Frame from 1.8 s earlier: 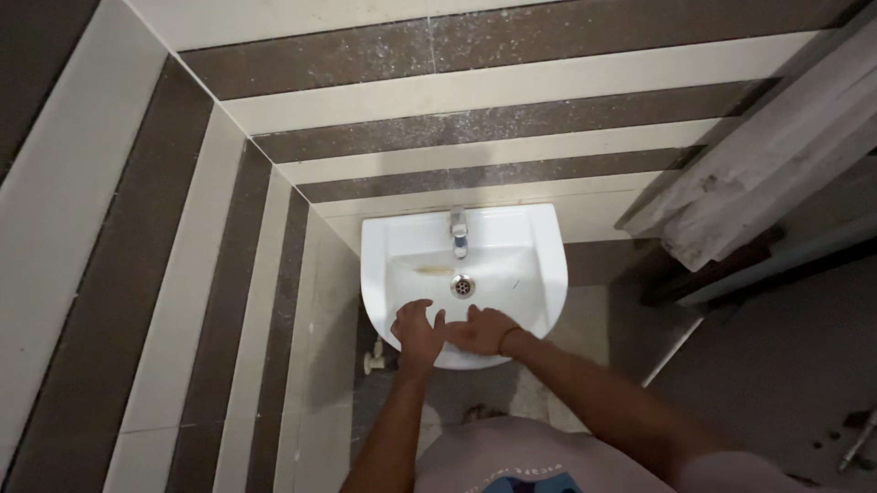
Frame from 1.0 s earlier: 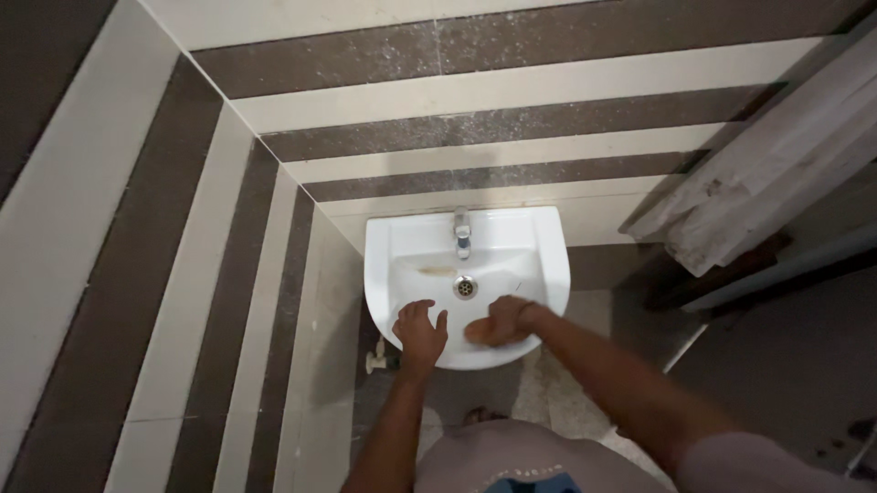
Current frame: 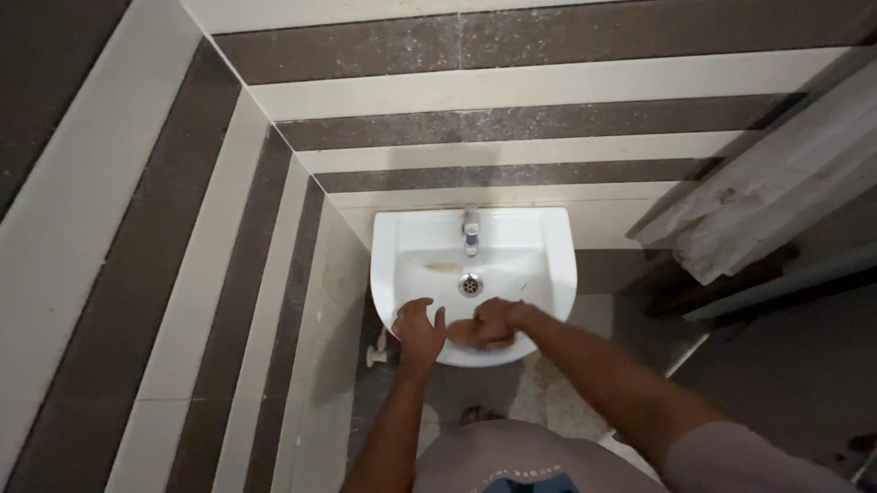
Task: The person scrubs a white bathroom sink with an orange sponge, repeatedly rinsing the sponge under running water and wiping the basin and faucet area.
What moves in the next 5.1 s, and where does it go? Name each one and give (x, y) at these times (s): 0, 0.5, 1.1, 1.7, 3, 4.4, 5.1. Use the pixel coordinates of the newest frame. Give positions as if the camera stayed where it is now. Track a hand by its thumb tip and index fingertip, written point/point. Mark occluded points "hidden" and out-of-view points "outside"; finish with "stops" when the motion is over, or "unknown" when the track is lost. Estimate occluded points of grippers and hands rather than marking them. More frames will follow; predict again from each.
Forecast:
orange scrub brush: (471, 333) (466, 333) (471, 334) (526, 315) (480, 329) (480, 331) (461, 345)
right hand: (468, 346)/(482, 329) (465, 346)/(473, 325) (462, 346)/(479, 332) (504, 322)/(530, 304) (460, 334)/(496, 334) (465, 339)/(501, 342) (438, 351)/(466, 348)

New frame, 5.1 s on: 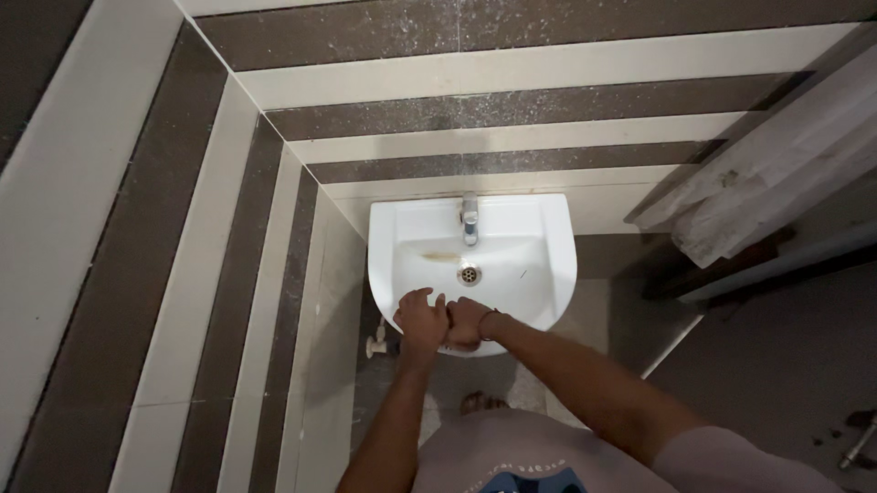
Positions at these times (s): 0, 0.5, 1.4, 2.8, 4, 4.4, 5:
orange scrub brush: (458, 337) (529, 302) (527, 304) (456, 340) (476, 321) (491, 320) (526, 294)
left hand: (443, 298)/(430, 291) (443, 298)/(430, 291) (442, 297)/(430, 290) (444, 294)/(433, 287) (446, 294)/(434, 287) (455, 287)/(443, 280) (465, 234)/(454, 220)
right hand: (434, 343)/(462, 340) (508, 310)/(543, 305) (508, 316)/(540, 310) (441, 344)/(454, 326) (469, 338)/(496, 332) (481, 335)/(504, 329) (510, 295)/(536, 299)

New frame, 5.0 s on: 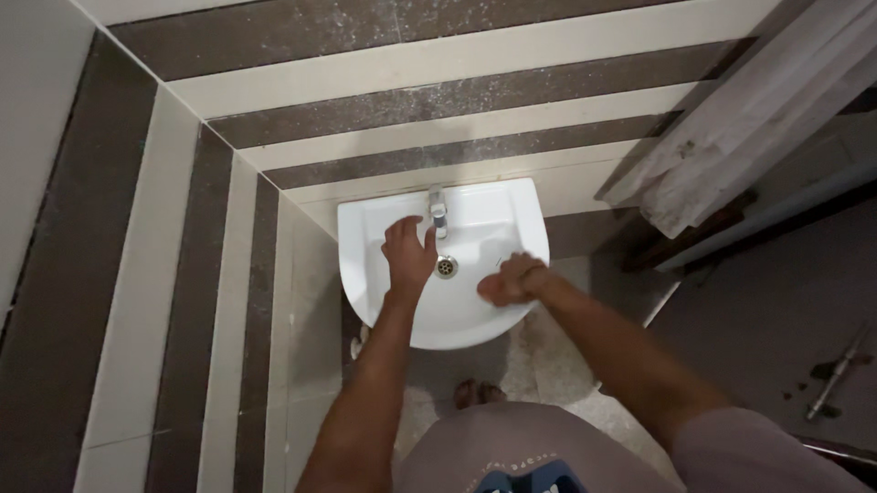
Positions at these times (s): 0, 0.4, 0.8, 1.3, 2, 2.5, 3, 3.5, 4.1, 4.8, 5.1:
orange scrub brush: (499, 288) (523, 212) (527, 200) (521, 195) (519, 194) (524, 194) (520, 195) (528, 192) (526, 194) (517, 193) (481, 204)
left hand: (432, 232)/(420, 220) (445, 211)/(436, 204) (439, 216)/(431, 210) (436, 215)/(431, 206) stops
right hand: (483, 290)/(509, 291) (516, 230)/(538, 210) (518, 222)/(536, 203) (514, 219)/(536, 194) (509, 218)/(534, 196) (515, 219)/(527, 204) (512, 217)/(532, 192) (514, 216)/(541, 191) (516, 216)/(543, 191) (512, 218)/(535, 194) (492, 221)/(496, 199)

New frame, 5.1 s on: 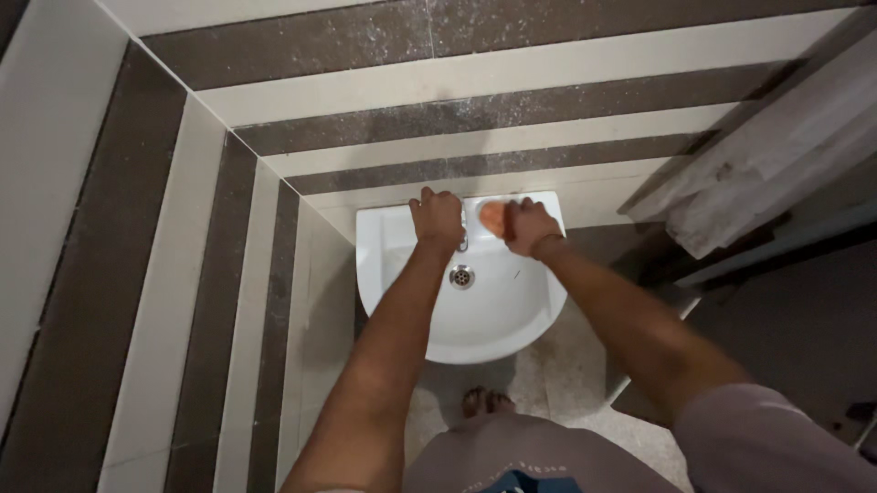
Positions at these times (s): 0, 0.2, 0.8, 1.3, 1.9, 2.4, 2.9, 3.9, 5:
right hand: (512, 237)/(517, 214) (504, 232)/(498, 210) (508, 224)/(503, 209) (508, 224)/(501, 202) (507, 232)/(502, 212) (508, 227)/(507, 202) (505, 228)/(505, 205) (504, 231)/(500, 212) (504, 226)/(507, 206)

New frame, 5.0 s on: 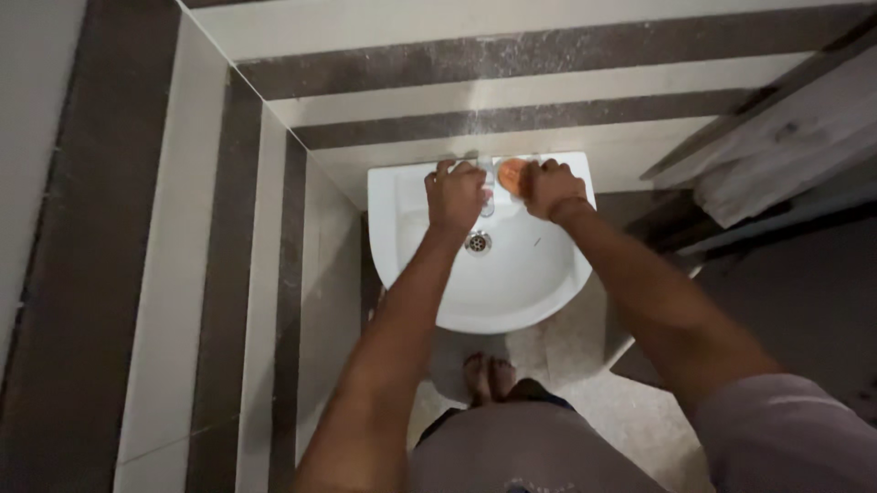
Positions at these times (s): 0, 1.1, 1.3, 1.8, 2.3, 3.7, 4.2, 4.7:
orange scrub brush: (519, 178) (443, 210) (435, 185) (436, 172) (437, 178) (432, 187) stops
left hand: (486, 195)/(481, 187) (424, 220)/(429, 203) (418, 193)/(419, 175) (421, 186)/(422, 159) (433, 205)/(425, 170) (427, 212)/(421, 178) stops
right hand: (531, 194)/(535, 172) (475, 198)/(478, 179) (478, 182)/(483, 148) (482, 201)/(488, 173) stops

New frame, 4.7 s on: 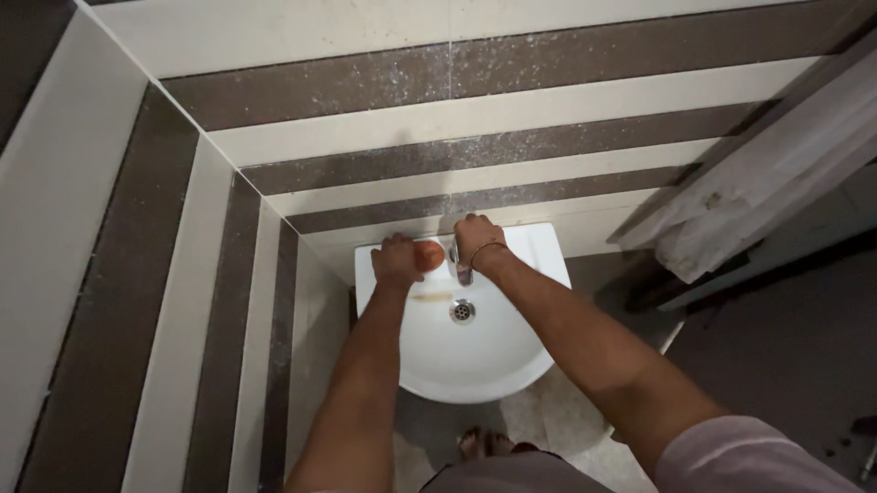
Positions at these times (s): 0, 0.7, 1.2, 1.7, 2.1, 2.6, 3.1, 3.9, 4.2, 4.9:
orange scrub brush: (422, 256) (426, 252) (430, 255) (404, 252) (387, 257) (381, 257) (378, 258) (382, 251) (386, 257) (405, 255)
left hand: (419, 281)/(406, 246) (422, 276)/(414, 244) (427, 278)/(414, 242) (409, 263)/(388, 230) (384, 283)/(375, 249) (381, 283)/(369, 248) (376, 287)/(365, 250) (381, 280)/(373, 245) (384, 283)/(372, 245) (410, 272)/(406, 241)

